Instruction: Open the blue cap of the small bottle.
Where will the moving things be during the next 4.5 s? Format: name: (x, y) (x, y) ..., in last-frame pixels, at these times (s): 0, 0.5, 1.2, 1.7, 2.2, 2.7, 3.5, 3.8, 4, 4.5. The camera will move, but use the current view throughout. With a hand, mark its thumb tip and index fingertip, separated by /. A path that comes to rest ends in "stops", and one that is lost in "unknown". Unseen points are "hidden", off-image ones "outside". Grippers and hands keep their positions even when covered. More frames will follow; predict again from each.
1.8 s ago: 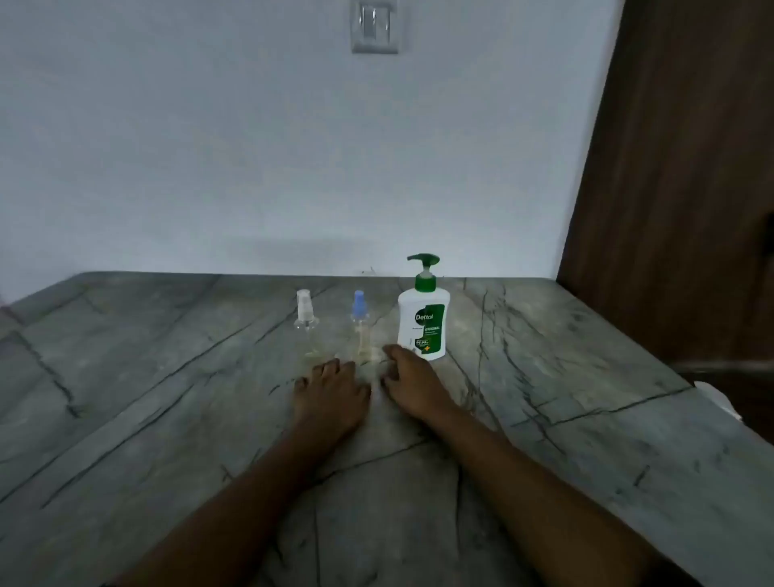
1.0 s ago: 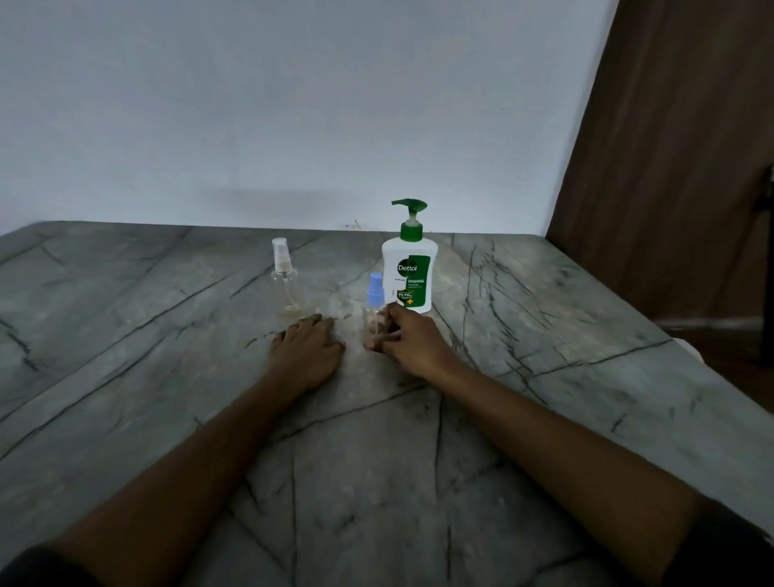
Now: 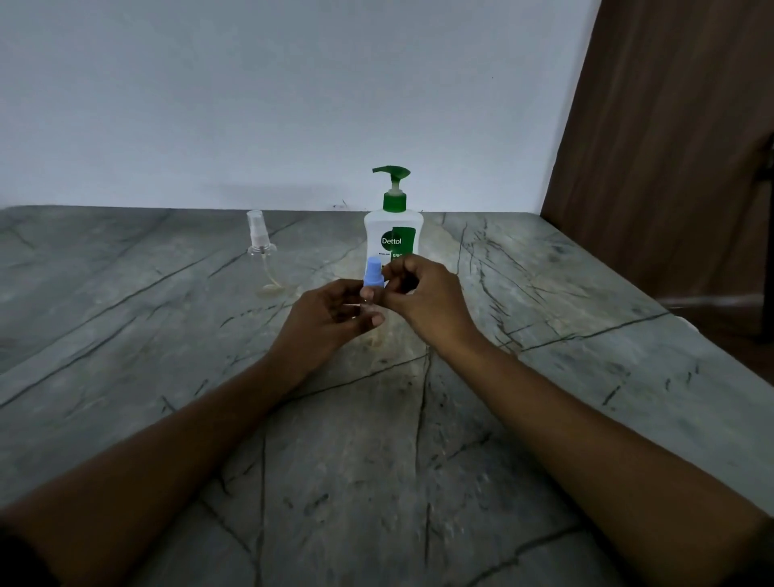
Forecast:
blue spray cap with dip tube: (374, 272) (382, 269) (384, 272) (385, 272) (386, 270) (384, 272) (384, 271) (385, 271) (385, 269) (402, 242)
left hand: (382, 317)/(379, 289) (391, 322)/(381, 294) (395, 324)/(389, 292) (393, 324)/(388, 291) (393, 326)/(388, 296) (394, 324)/(388, 295) (393, 324)/(387, 298) (393, 323)/(389, 297) (394, 325)/(387, 296) (396, 331)/(389, 298)
right hand: (359, 290)/(378, 278) (359, 284)/(386, 281) (364, 291)/(392, 272) (369, 294)/(387, 263) (372, 291)/(389, 255) (376, 301)/(382, 258) (374, 295)/(383, 267) (370, 296)/(388, 265) (371, 290)/(386, 267) (392, 260)/(397, 243)

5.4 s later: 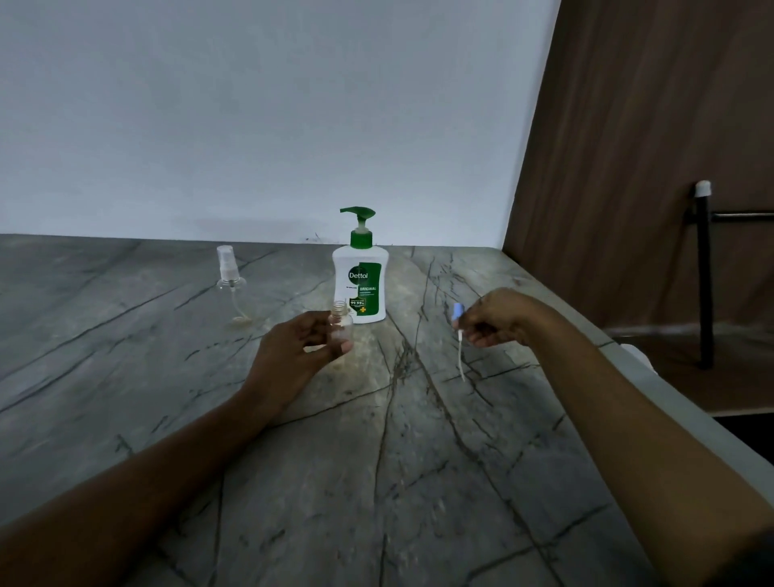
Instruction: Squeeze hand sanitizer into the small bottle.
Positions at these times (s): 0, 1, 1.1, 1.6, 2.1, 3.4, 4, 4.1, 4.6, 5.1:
small clear plastic bottle: (340, 333) (329, 328) (323, 323) (301, 312) (325, 295) (348, 259) stops
blue spray cap with dip tube: (458, 313) (468, 336) stops
white Dettol bottle with green pump: (360, 277) (360, 277) (360, 277) (360, 273) (395, 307) (398, 285) (394, 288) (391, 287) (385, 282) (385, 274)
left hand: (352, 346)/(342, 318) (344, 337)/(335, 311) (339, 331)/(327, 306) (313, 319)/(302, 294) (340, 310)/(332, 277) (368, 275)/(362, 230) (376, 267)/(368, 232) (373, 266)/(366, 230) (373, 273)/(366, 241) (374, 275)/(367, 242)
right hand: (454, 326)/(462, 330) (461, 304)/(478, 311) (431, 279)/(446, 278) (354, 279)/(365, 257) (390, 319)/(394, 291) (416, 241)/(401, 234) (401, 259)/(397, 239) (399, 258)/(397, 236) (375, 271)/(391, 232) (387, 257)/(394, 236)

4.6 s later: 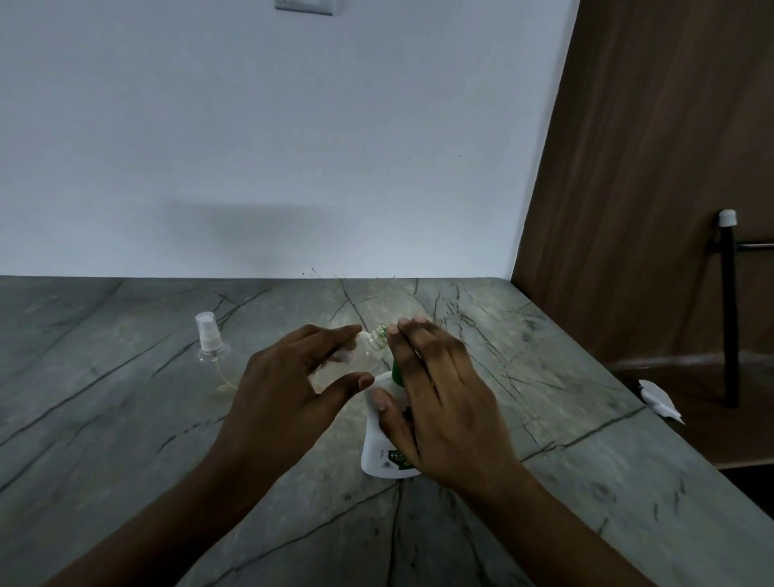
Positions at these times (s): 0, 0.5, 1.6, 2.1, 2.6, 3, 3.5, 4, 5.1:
white Dettol bottle with green pump: (392, 421) (392, 414) (393, 414) (395, 411) (391, 406) (390, 412) (390, 418) stops
left hand: (376, 379)/(366, 327) (377, 379)/(367, 328) (386, 378)/(366, 327) (378, 379)/(368, 328) (379, 389)/(374, 345) (380, 377)/(370, 329) (376, 377)/(368, 328) (378, 388)/(370, 342) (377, 385)/(369, 334)
right hand: (377, 374)/(396, 321) (393, 364)/(399, 324) (396, 360)/(399, 322) (393, 364)/(395, 325) (398, 373)/(395, 341) (397, 367)/(395, 324) (395, 361)/(396, 323) (396, 375)/(396, 341) (392, 372)/(393, 332)

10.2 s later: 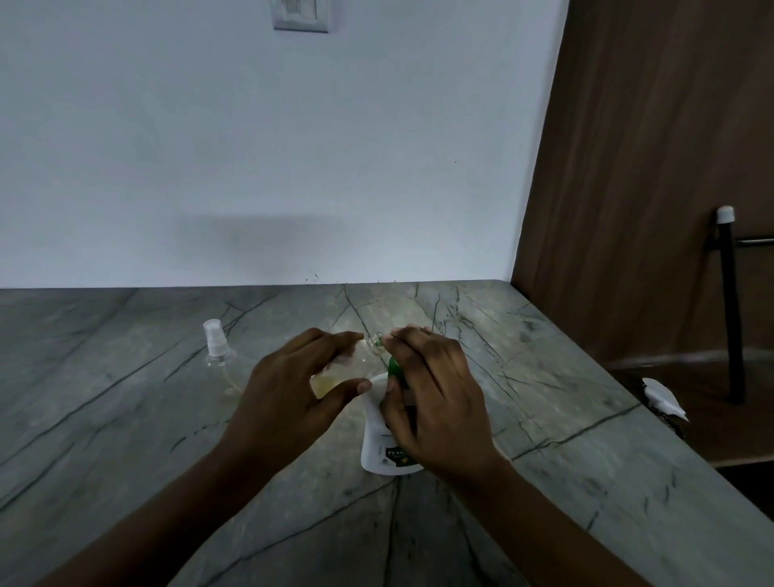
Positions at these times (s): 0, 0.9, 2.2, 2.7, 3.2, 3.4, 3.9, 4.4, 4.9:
right hand: (392, 369)/(392, 329) (390, 371)/(391, 328) (392, 370)/(392, 328) (389, 373)/(390, 334) (392, 376)/(390, 343) (395, 369)/(393, 331) (386, 371)/(389, 332) (390, 375)/(388, 348) (393, 367)/(393, 330)

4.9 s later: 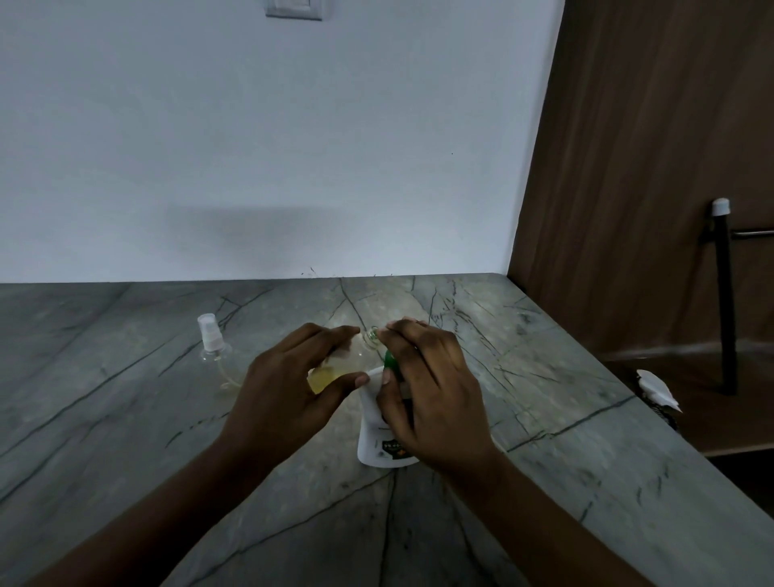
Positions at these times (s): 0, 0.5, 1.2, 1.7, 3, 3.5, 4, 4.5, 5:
right hand: (388, 361)/(388, 323) (383, 371)/(383, 341) (388, 362)/(386, 324) (385, 372)/(383, 341) (391, 366)/(386, 339) (389, 363)/(384, 328) (384, 369)/(382, 333) (389, 364)/(384, 326) (382, 365)/(385, 322)

